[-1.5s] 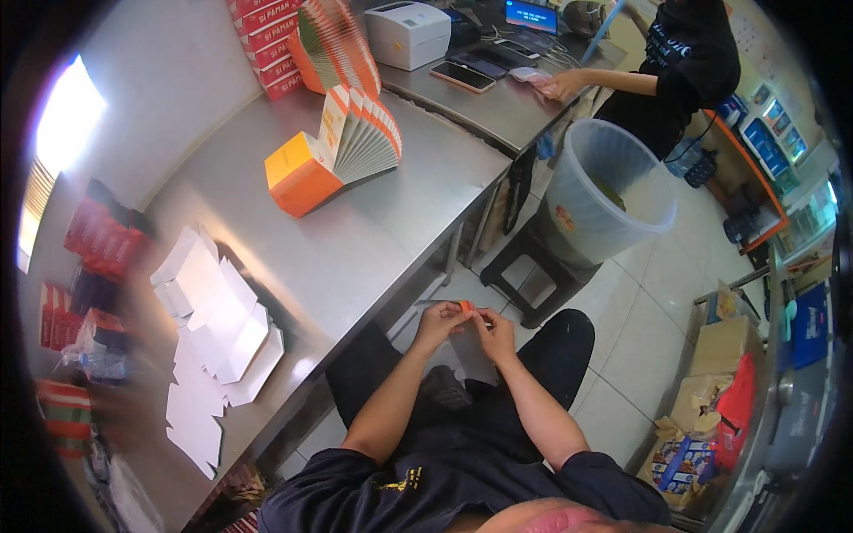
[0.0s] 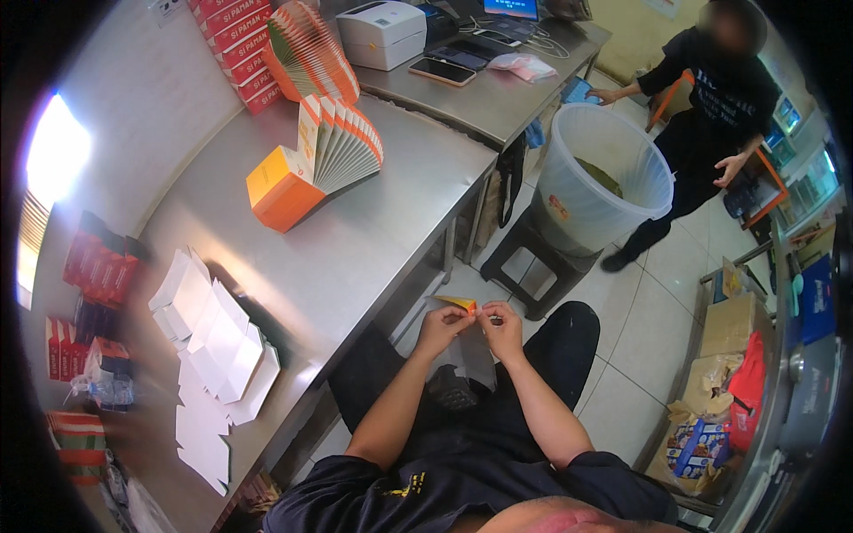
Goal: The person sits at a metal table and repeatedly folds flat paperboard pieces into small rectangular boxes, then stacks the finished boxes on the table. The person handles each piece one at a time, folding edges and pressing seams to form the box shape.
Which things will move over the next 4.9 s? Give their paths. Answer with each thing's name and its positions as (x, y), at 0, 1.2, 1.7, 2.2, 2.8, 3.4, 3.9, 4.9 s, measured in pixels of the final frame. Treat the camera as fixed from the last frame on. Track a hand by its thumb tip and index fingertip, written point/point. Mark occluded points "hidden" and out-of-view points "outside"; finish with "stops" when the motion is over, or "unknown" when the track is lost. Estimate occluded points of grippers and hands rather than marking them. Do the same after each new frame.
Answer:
orange, yellow and green paperboard box: (464, 333) (455, 331) (463, 324) (477, 321) (480, 314) (482, 321) (487, 318) (444, 312)
left hand: (471, 319)/(469, 318) (469, 315)/(468, 312) (443, 297)/(436, 288) (466, 311)/(466, 306) (468, 308)/(467, 298) (470, 312)/(468, 302) (481, 311)/(479, 300) (466, 306)/(457, 299)
right hand: (477, 312)/(478, 313) (474, 313)/(479, 316) (499, 302)/(503, 304) (486, 303)/(489, 301) (478, 308)/(479, 306) (475, 314)/(474, 309) (486, 310)/(485, 302) (475, 333)/(472, 312)

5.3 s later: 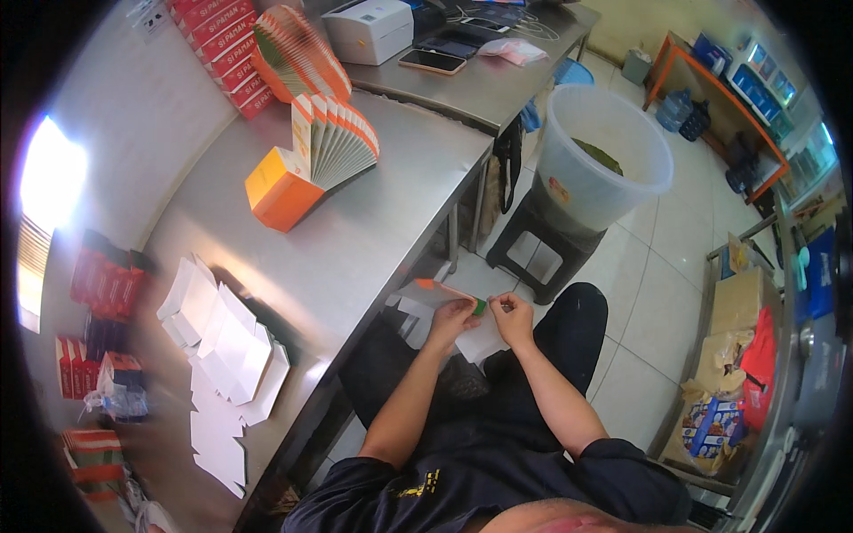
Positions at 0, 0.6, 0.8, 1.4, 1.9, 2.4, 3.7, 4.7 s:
orange, yellow and green paperboard box: (453, 310) (456, 315) (455, 315) (448, 313) (448, 311) (468, 293) (501, 301) (497, 302)
left hand: (472, 301)/(473, 300) (474, 305)/(475, 302) (472, 305)/(474, 302) (471, 304)/(473, 302) (473, 308)/(471, 301) (458, 293)/(449, 282) (472, 303)/(470, 292) (480, 309)/(472, 300)
right hand: (491, 298)/(495, 304) (488, 299)/(490, 301) (483, 301)/(486, 301) (480, 303)/(481, 305) (479, 307)/(483, 307) (490, 297)/(498, 299) (482, 306)/(478, 306) (478, 311)/(475, 308)

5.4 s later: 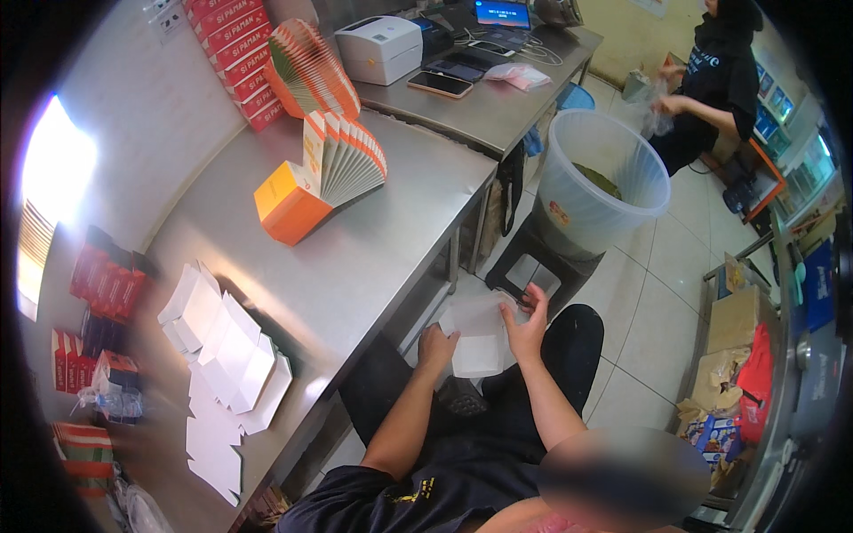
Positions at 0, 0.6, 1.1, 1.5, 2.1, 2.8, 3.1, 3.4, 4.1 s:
orange, yellow and green paperboard box: (476, 326) (457, 345) (458, 334) (458, 335) (460, 332) (458, 332) (459, 336) (465, 340) (482, 349)
left hand: (457, 332)/(443, 321) (459, 311)/(457, 308) (474, 321)/(474, 320) (475, 326)/(471, 325) (475, 322)/(474, 322) (473, 321)/(475, 317) (473, 326)/(474, 322) (474, 320)/(472, 315) (470, 318)/(467, 312)
right hand: (510, 300)/(524, 292) (477, 323)/(477, 315) (483, 319)/(482, 320) (480, 320)/(480, 322) (481, 321)/(482, 320) (481, 323)/(482, 324) (480, 325)/(483, 325) (490, 317)/(493, 317) (490, 311)/(489, 313)

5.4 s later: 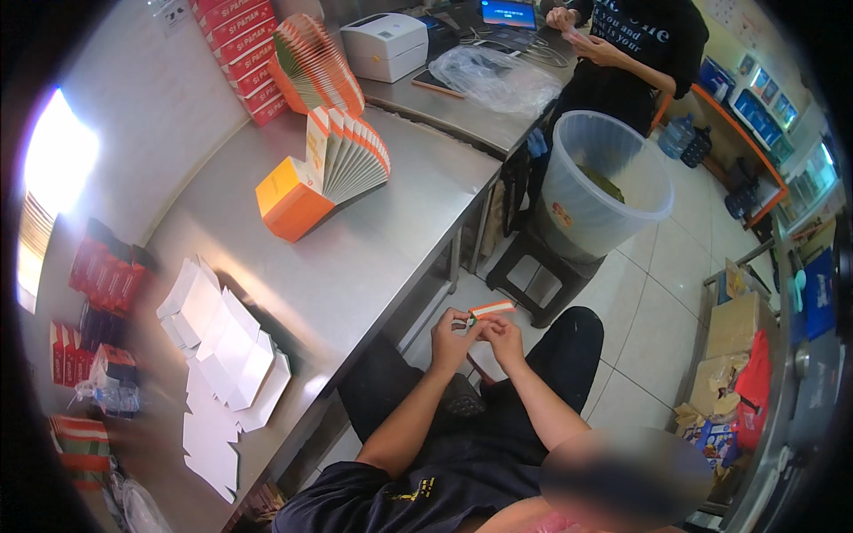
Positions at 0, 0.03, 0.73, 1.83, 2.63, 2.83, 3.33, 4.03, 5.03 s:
orange, yellow and green paperboard box: (489, 336) (489, 336) (477, 338) (488, 343) (456, 323) (458, 329) (478, 325) (302, 258) (286, 169)
left hand: (483, 324)/(468, 317) (483, 323)/(468, 317) (455, 302)/(445, 297) (477, 323)/(484, 335) (453, 313)/(459, 306) (451, 317)/(459, 306) (484, 339)/(455, 291) (353, 310)/(300, 227) (280, 191)/(277, 131)
right hand: (481, 324)/(478, 319) (481, 324)/(478, 319) (486, 312)/(488, 301) (506, 301)/(492, 309) (475, 337)/(478, 302) (475, 339)/(475, 305) (488, 310)/(495, 308) (534, 298)/(510, 297) (471, 325)/(464, 323)

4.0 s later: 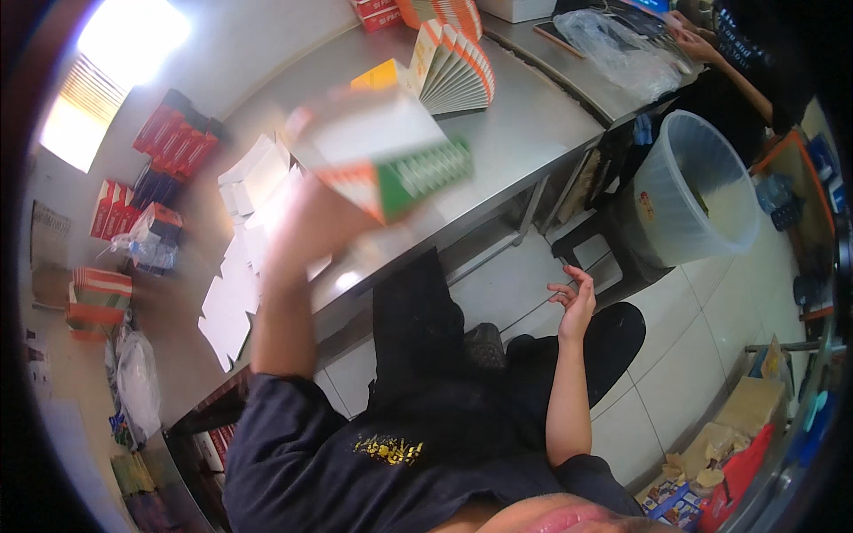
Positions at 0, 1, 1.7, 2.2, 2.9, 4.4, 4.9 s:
orange, yellow and green paperboard box: (380, 153) (386, 77) (409, 93) (431, 97) (400, 73) stops
orange, yellow and green paperboard box blank: hidden hidden hidden hidden hidden (569, 275) (506, 286)
left hand: (414, 215)/(387, 121) (375, 93)/(385, 40) (448, 88)/(445, 64) (468, 108)/(466, 93) (377, 75)/(374, 67) (582, 270)/(571, 254) (514, 249)/(512, 247)
right hand: (592, 278)/(569, 269) (523, 282)/(517, 277) (515, 283)/(509, 276) (510, 286)/(507, 280) (523, 287)/(519, 283) (553, 305)/(577, 283) (527, 269)/(534, 255)

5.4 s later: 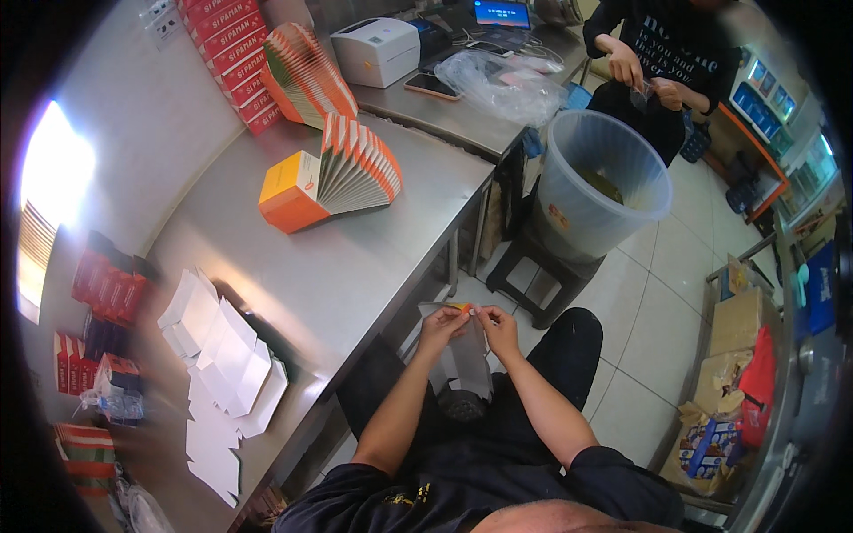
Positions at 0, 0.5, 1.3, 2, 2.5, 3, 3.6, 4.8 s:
orange, yellow and green paperboard box blank: (460, 341) (458, 336) (459, 347) (454, 341) (460, 334) (475, 325) stops
left hand: (462, 313)/(460, 313) (462, 313)/(461, 312) (464, 318)/(464, 314) (467, 320)/(465, 316) (441, 302)/(432, 294) (462, 312)/(461, 306) (462, 311)/(460, 305) (470, 317)/(453, 316)
right hand: (476, 310)/(473, 311) (475, 311)/(471, 313) (472, 316)/(471, 315) (470, 314)/(478, 319) (491, 306)/(500, 308) (478, 308)/(485, 304) (471, 316)/(470, 315) (467, 324)/(466, 322)

